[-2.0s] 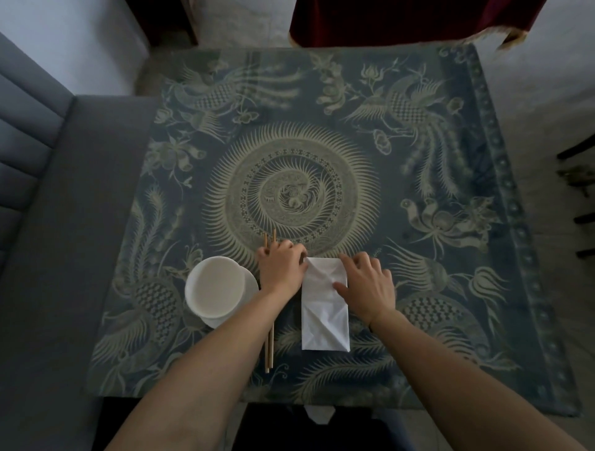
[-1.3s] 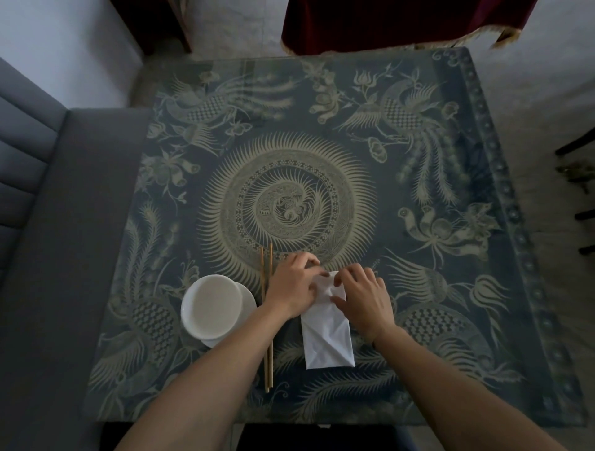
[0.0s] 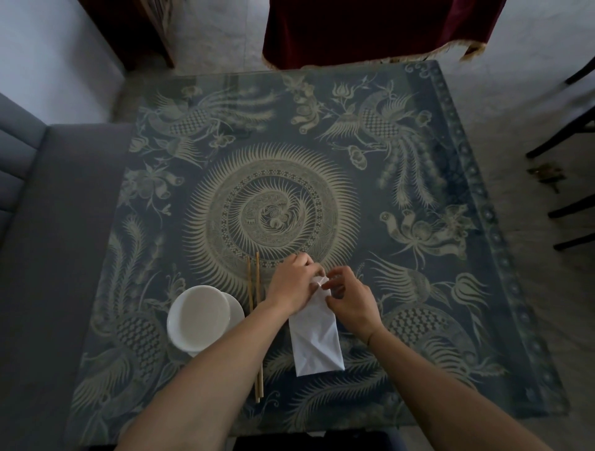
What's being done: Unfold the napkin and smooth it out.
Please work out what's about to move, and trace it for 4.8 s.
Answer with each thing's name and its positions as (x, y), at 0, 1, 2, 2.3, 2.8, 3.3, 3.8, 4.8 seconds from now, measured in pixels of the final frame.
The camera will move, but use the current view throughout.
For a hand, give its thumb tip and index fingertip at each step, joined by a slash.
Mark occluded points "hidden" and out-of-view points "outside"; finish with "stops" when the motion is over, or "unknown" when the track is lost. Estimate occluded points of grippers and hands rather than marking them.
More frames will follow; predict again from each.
white paper napkin: (315, 327) (309, 322) (283, 320) (305, 318) (343, 321) (357, 321) (359, 321) (366, 319)
left hand: (320, 279)/(320, 274) (288, 283)/(288, 283) (257, 308)/(254, 302) (275, 305)/(270, 301) (313, 311)/(305, 315) (320, 305)/(311, 303) (353, 348)/(343, 281) (365, 336)/(361, 296)
right hand: (331, 300)/(327, 278) (306, 325)/(322, 331) (294, 332)/(295, 301) (323, 338)/(323, 306) (364, 347)/(365, 307) (372, 340)/(380, 294) (371, 350)/(387, 286) (362, 344)/(379, 300)

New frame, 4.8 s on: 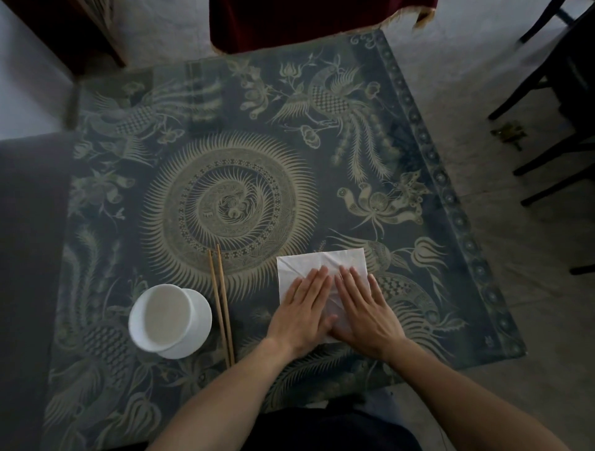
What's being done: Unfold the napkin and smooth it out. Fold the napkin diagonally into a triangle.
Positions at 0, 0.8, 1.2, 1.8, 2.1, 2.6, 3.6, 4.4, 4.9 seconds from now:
white paper napkin: (331, 294) (323, 296) (322, 296) (322, 295) (324, 297) (324, 300) (323, 297) (319, 310) (314, 312)
left hand: (331, 311)/(323, 273) (313, 297)/(299, 260) (305, 286)/(293, 253) (296, 263)/(299, 241) (322, 258)/(327, 250) (360, 247)/(367, 242) (345, 252)/(356, 244) (309, 296)/(314, 297) (296, 330)/(300, 329)
right hand: (329, 319)/(342, 275) (326, 325)/(342, 278) (334, 318)/(351, 279) (353, 303)/(366, 275) (360, 314)/(368, 302) (352, 339)/(352, 317) (339, 335)/(337, 310) (326, 345)/(326, 316) (328, 356)/(327, 332)

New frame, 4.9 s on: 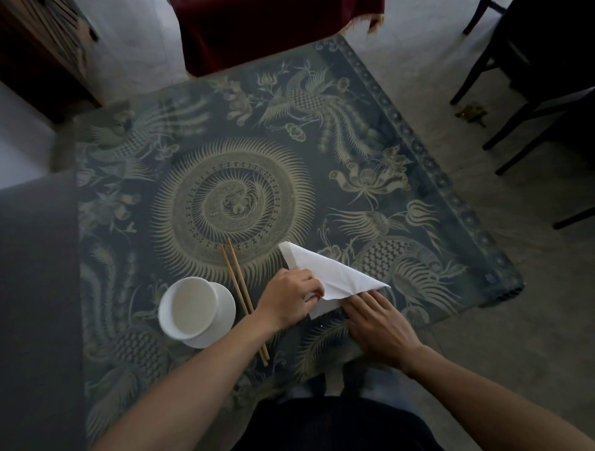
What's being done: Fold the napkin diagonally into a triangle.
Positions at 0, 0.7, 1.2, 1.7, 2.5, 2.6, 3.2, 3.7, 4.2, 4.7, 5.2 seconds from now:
left hand: (316, 297)/(319, 295) (311, 315)/(312, 311) (317, 320)/(312, 315) (318, 314)/(313, 312) (329, 296)/(327, 264) (330, 297)/(326, 264) (292, 272)/(282, 246) (332, 289)/(326, 257) (304, 282)/(295, 253) (295, 274)/(285, 246) (318, 314)/(316, 280)
right hand: (349, 319)/(344, 297) (357, 325)/(354, 300) (357, 326)/(356, 299) (386, 315)/(376, 295) (333, 304)/(341, 271) (333, 307)/(340, 271) (364, 302)/(372, 274) (338, 304)/(348, 271) (368, 304)/(379, 275) (385, 307)/(401, 277) (351, 325)/(353, 291)

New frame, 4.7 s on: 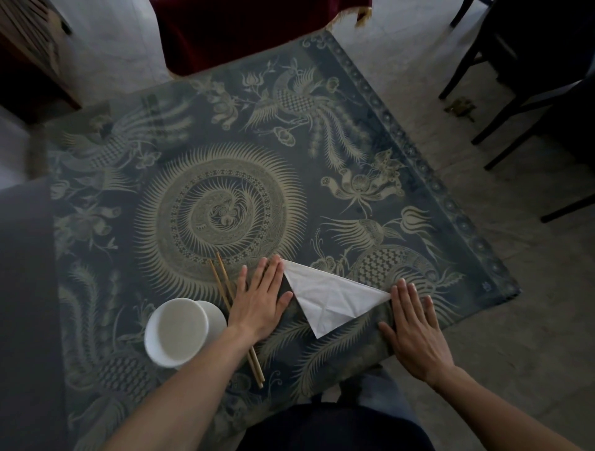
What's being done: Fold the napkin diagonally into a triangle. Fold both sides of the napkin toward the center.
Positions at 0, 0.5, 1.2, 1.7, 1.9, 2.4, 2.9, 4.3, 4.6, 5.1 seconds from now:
white paper napkin: (328, 298) (328, 297) (322, 298) (323, 299) (323, 300) (316, 295) (304, 287) (322, 293) (321, 293) (330, 295)
left hand: (289, 290)/(277, 260) (314, 330)/(310, 294) (303, 282)/(298, 255) (312, 276)/(313, 261) (304, 277)/(306, 269) (295, 271)/(295, 264) (298, 255)/(298, 251) (362, 311)/(360, 296) (367, 311)/(366, 300) (320, 309)/(315, 285)
right hand: (382, 321)/(397, 288) (347, 341)/(349, 304) (340, 332)/(334, 297) (336, 327)/(330, 292) (336, 326)/(328, 290) (327, 325)/(321, 288) (315, 319)/(314, 287) (389, 333)/(372, 309) (392, 333)/(375, 311) (357, 310)/(342, 279)

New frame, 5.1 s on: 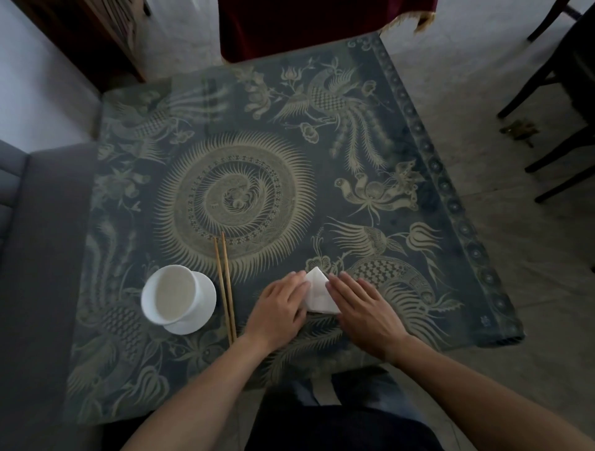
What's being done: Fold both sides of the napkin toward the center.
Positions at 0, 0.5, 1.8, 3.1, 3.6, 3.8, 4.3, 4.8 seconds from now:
left hand: (304, 304)/(305, 280) (304, 319)/(307, 280) (306, 320)/(309, 283) (301, 325)/(300, 286) (289, 330)/(293, 294) (281, 332)/(285, 296) (275, 330)/(277, 303) (289, 295)/(281, 288)
right hand: (340, 313)/(332, 280) (318, 305)/(320, 267) (341, 340)/(346, 303) (312, 320)/(318, 282) (336, 335)/(343, 296) (337, 335)/(344, 298) (336, 332)/(342, 296) (339, 321)/(335, 304)

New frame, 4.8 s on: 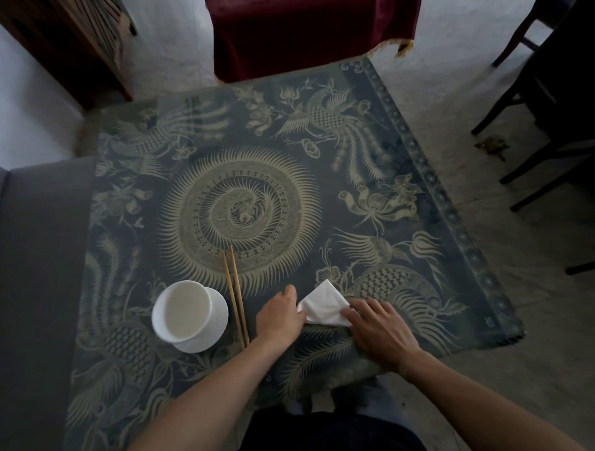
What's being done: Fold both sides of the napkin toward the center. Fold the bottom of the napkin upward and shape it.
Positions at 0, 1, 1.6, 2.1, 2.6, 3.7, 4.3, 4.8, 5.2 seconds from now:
white paper napkin: (325, 306) (315, 300) (307, 295) (307, 299) (307, 297) (304, 293) (308, 294) (309, 290) (304, 295)
left hand: (303, 306)/(294, 300) (291, 284)/(295, 280) (298, 265)/(303, 265) (295, 301)/(300, 294) (301, 327)/(303, 311) (313, 344)/(307, 303) (309, 336)/(303, 299) (316, 330)/(308, 290) (297, 357)/(294, 317)
right hand: (354, 330)/(348, 313) (325, 340)/(318, 322) (315, 320)/(312, 288) (326, 336)/(323, 307) (337, 340)/(330, 307) (320, 322)/(319, 286) (326, 319)/(325, 284) (322, 319)/(320, 283) (321, 322)/(318, 284)

